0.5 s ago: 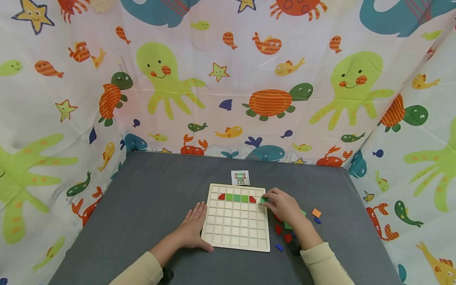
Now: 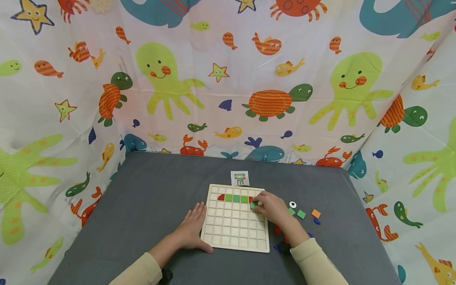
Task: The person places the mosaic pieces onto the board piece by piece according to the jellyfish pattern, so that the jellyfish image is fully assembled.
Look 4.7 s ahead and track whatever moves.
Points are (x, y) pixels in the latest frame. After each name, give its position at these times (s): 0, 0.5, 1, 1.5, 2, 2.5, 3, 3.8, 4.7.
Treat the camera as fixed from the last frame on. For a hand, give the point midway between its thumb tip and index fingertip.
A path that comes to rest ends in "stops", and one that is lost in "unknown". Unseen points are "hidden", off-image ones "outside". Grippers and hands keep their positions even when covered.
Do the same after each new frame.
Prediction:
red quarter-circle tile: (277, 230) (277, 230) (277, 230) (277, 230) (277, 230) (276, 229) (275, 229) (259, 211) (255, 211)
right hand: (253, 205) (251, 207) (267, 203) (277, 228) (276, 228) (276, 229) (275, 228) (258, 212) (252, 214)

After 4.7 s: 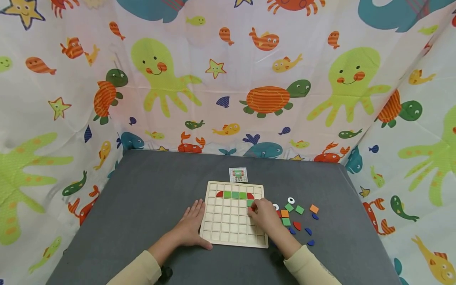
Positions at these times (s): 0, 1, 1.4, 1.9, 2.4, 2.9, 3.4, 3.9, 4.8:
green square tile: (286, 222) (286, 222) (286, 222) (286, 222) (286, 222) (286, 222) (284, 221) (276, 209) (251, 203)
right hand: (250, 210) (251, 210) (253, 207) (273, 202) (286, 217) (287, 221) (284, 220) (276, 210) (251, 204)

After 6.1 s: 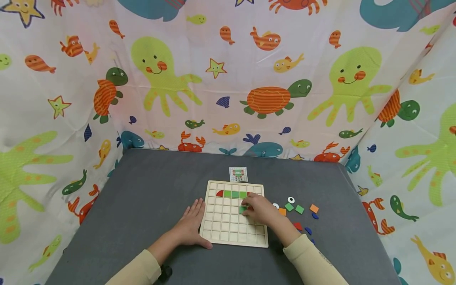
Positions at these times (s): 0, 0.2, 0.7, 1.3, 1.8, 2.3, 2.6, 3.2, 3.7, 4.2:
green square tile: (299, 209) (299, 209) (299, 209) (300, 209) (298, 205) (283, 199) (275, 198) (257, 199) (244, 201) (234, 207)
right hand: (244, 208) (252, 206) (283, 205) (299, 209) (298, 205) (283, 200) (274, 199) (257, 200) (244, 202) (235, 208)

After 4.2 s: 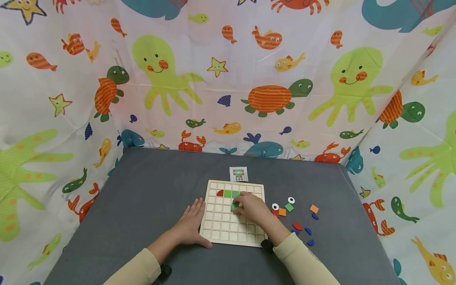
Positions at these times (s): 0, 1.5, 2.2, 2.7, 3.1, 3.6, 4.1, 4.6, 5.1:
green square tile: (289, 207) (289, 207) (289, 207) (289, 206) (288, 206) (290, 205) (275, 199) (258, 199) (242, 200)
right hand: (235, 207) (264, 203) (283, 202) (290, 206) (289, 207) (290, 205) (276, 200) (259, 199) (243, 202)

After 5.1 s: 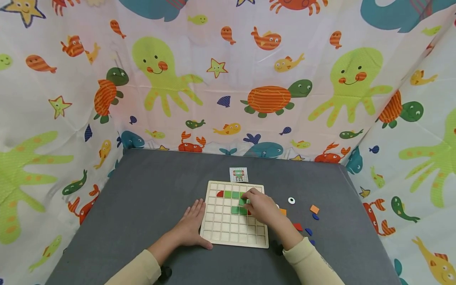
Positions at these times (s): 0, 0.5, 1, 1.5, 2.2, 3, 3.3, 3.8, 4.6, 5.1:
green square tile: (242, 201) (232, 205) (228, 208) stops
red quarter-circle tile: (275, 213) (275, 213) (275, 213) (275, 213) (275, 213) (275, 213) (275, 213) (275, 214) (271, 207) (263, 201)
right hand: (244, 202) (234, 205) (229, 208) (228, 208) (251, 206) (273, 209) (278, 212) (277, 215) (271, 207) (263, 203)

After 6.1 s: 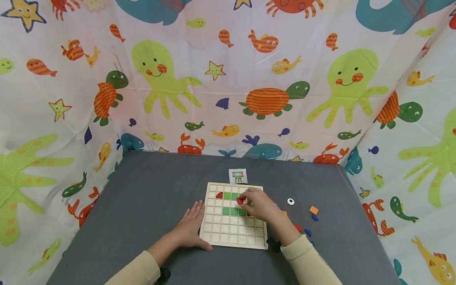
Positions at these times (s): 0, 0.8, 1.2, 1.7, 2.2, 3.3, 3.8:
red quarter-circle tile: (240, 201) (217, 209) stops
right hand: (241, 203) (220, 209) (220, 209) (219, 210) (230, 204) (279, 209) (283, 215)

